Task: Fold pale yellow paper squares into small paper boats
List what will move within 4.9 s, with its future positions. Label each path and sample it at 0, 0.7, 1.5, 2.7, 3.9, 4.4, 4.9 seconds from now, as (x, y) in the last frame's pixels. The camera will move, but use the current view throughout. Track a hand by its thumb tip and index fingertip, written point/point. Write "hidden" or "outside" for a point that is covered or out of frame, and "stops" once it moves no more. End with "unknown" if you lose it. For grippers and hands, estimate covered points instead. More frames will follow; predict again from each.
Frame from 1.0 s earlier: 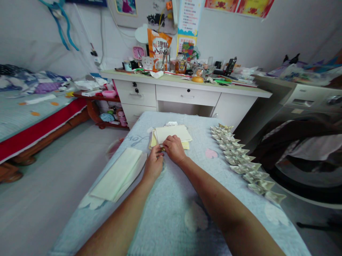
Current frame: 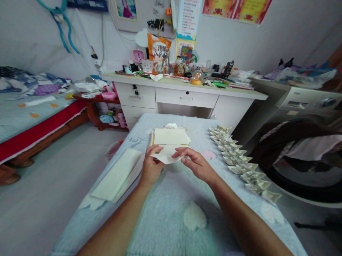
pale yellow paper sheet with writing on one side: (168, 154) (191, 156) (183, 171) (183, 172) (184, 175) (189, 175) (188, 174)
left hand: (168, 159)/(164, 150) (174, 165)/(173, 162) (174, 171)/(175, 165) (174, 185)/(184, 173) (174, 172)/(173, 168) (181, 171)/(179, 167) (178, 165)/(176, 167)
right hand: (181, 159)/(180, 162) (200, 164)/(196, 160) (200, 172)/(191, 165) (195, 173)/(191, 180) (193, 175)/(194, 158) (196, 166)/(198, 168) (198, 166)/(199, 168)

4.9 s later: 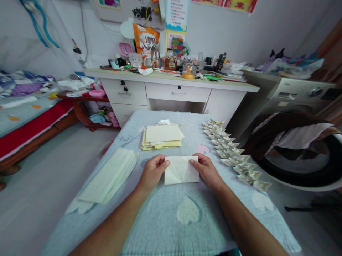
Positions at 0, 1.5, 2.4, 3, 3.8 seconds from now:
pale yellow paper sheet with writing on one side: (181, 170) (180, 171) (179, 173) (175, 173) (178, 173)
left hand: (170, 162)/(169, 163) (167, 161)/(165, 168) (167, 166)/(168, 161) (172, 181)/(174, 169) (169, 186)/(173, 168)
right hand: (191, 161)/(192, 163) (188, 162)/(189, 166) (187, 165)/(187, 158) (177, 176)/(183, 169) (181, 184)/(188, 164)

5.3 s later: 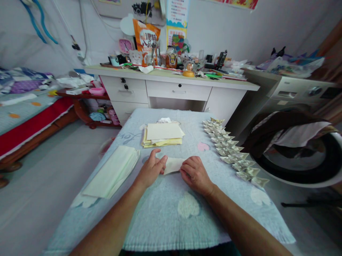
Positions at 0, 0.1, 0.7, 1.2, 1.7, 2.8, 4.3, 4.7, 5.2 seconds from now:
pale yellow paper sheet with writing on one side: (174, 166) (176, 163) (177, 160) (176, 159) (175, 156) (176, 156) (177, 171) (177, 166) (176, 165)
left hand: (166, 157)/(162, 152) (168, 159)/(161, 150) (177, 167)/(177, 159) (173, 160)/(173, 153) (174, 162)/(175, 154) (177, 167)/(176, 156) (172, 164)/(171, 152) (168, 164)/(169, 157) (168, 165)/(170, 165)
right hand: (181, 170)/(180, 172) (182, 167)/(181, 169) (181, 170)/(179, 167) (184, 175)/(180, 171) (182, 171)/(182, 169) (184, 166)/(190, 161) (183, 174)/(177, 167) (173, 184)/(169, 177) (168, 192)/(167, 174)

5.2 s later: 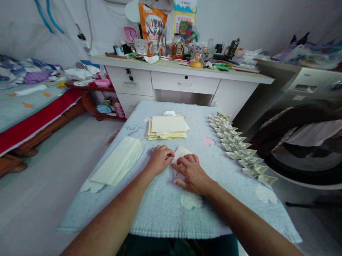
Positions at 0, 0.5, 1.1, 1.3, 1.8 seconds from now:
pale yellow paper sheet with writing on one side: (181, 158) (181, 162) (182, 165) (182, 165) (181, 169)
right hand: (172, 184)/(171, 166) (181, 202)/(174, 183) (186, 153)/(185, 144) (183, 152)/(183, 142) (189, 157)/(184, 158)

